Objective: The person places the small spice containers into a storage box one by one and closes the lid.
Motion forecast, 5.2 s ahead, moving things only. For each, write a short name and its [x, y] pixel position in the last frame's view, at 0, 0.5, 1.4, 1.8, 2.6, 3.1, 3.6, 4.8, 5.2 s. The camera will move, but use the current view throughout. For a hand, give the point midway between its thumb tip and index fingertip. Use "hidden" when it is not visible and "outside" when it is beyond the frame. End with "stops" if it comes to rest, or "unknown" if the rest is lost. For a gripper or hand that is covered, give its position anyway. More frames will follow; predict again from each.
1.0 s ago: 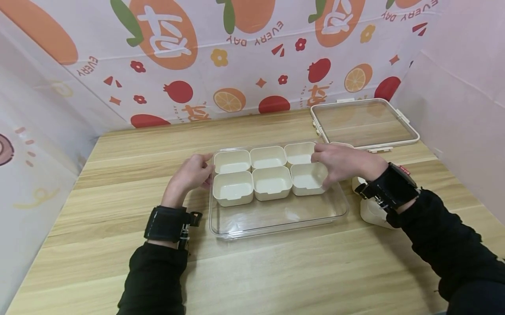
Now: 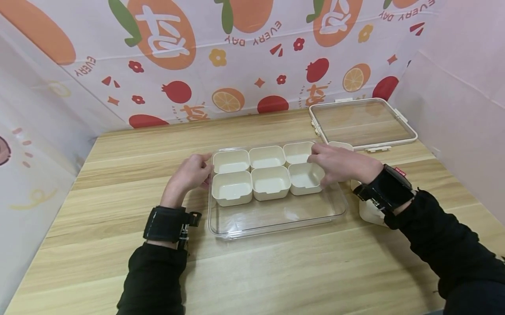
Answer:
small cream spice container: [341, 145] [341, 145] [341, 145] [340, 166] [338, 164] [339, 162] [339, 162] [346, 144] [333, 145]
right hand: [302, 174] [314, 152] [323, 158] [323, 162] [322, 157] [324, 157] [326, 158] [333, 137] [324, 137]

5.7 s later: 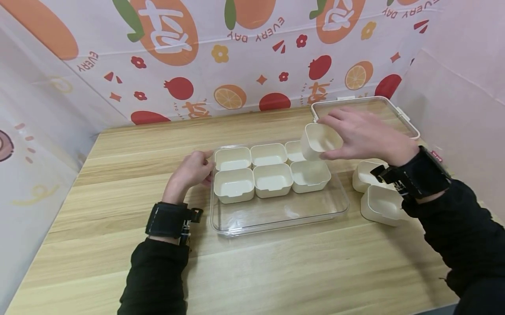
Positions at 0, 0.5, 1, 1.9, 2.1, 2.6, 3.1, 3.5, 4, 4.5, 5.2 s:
small cream spice container: [321, 141] [304, 152] [279, 166] [256, 195] [250, 200] [237, 211] [232, 214] [231, 213] [231, 214] [231, 213] [236, 213]
right hand: [308, 139] [288, 151] [264, 165] [245, 196] [240, 202] [229, 216] [223, 218] [225, 219] [226, 218] [225, 218] [230, 195]

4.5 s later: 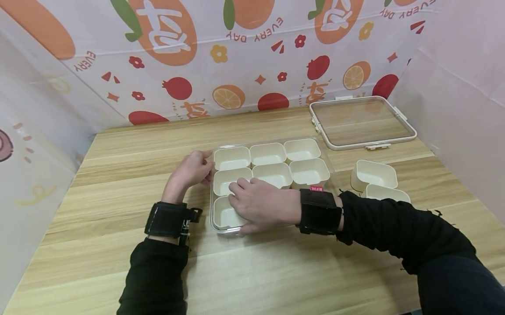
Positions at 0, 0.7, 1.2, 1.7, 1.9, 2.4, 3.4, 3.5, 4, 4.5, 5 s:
small cream spice container: [374, 175] [374, 175] [374, 175] [374, 175] [374, 175] [371, 174] [368, 160] [365, 156] [347, 155] [332, 160] [304, 176]
right hand: [225, 218] [230, 195] [292, 151] [334, 149] [343, 159] [351, 170] [346, 155] [344, 152] [329, 151] [312, 156] [283, 174]

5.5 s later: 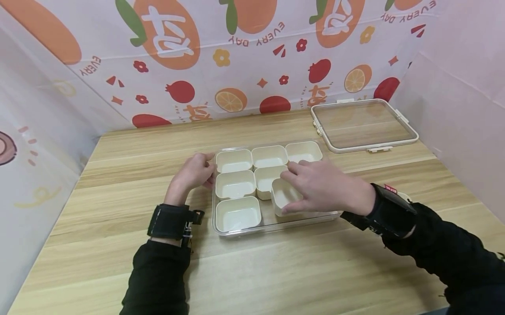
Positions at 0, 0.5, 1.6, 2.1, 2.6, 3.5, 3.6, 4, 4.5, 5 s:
small cream spice container: [290, 197] [284, 203] [275, 209] [274, 210] [274, 210] [281, 209] stops
small cream spice container: [402, 196] [402, 196] [402, 196] [402, 196] [402, 196] [402, 196] [402, 196] [402, 196] [402, 196] [381, 208]
right hand: [270, 196] [266, 205] [257, 212] [255, 209] [251, 209] [257, 196] [266, 189] [301, 175] [336, 182] [361, 205]

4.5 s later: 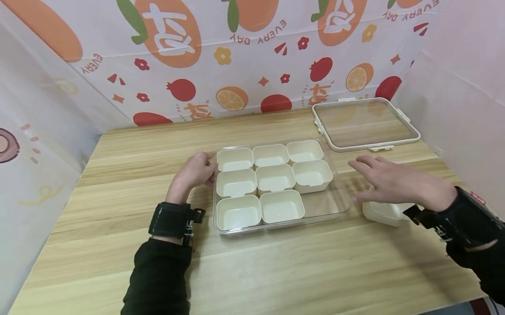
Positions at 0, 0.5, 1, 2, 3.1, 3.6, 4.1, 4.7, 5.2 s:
small cream spice container: [385, 212] [383, 207] [384, 207] [330, 182] [318, 199] [317, 201] stops
right hand: [338, 181] [363, 205] [366, 207] [317, 182] [305, 200] [301, 205] [300, 207] stops

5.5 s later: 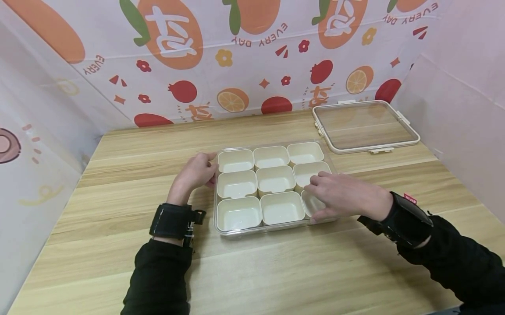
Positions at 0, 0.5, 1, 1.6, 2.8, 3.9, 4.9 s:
right hand: [298, 207] [297, 205] [341, 111] [379, 117] [375, 147] [371, 141] unknown

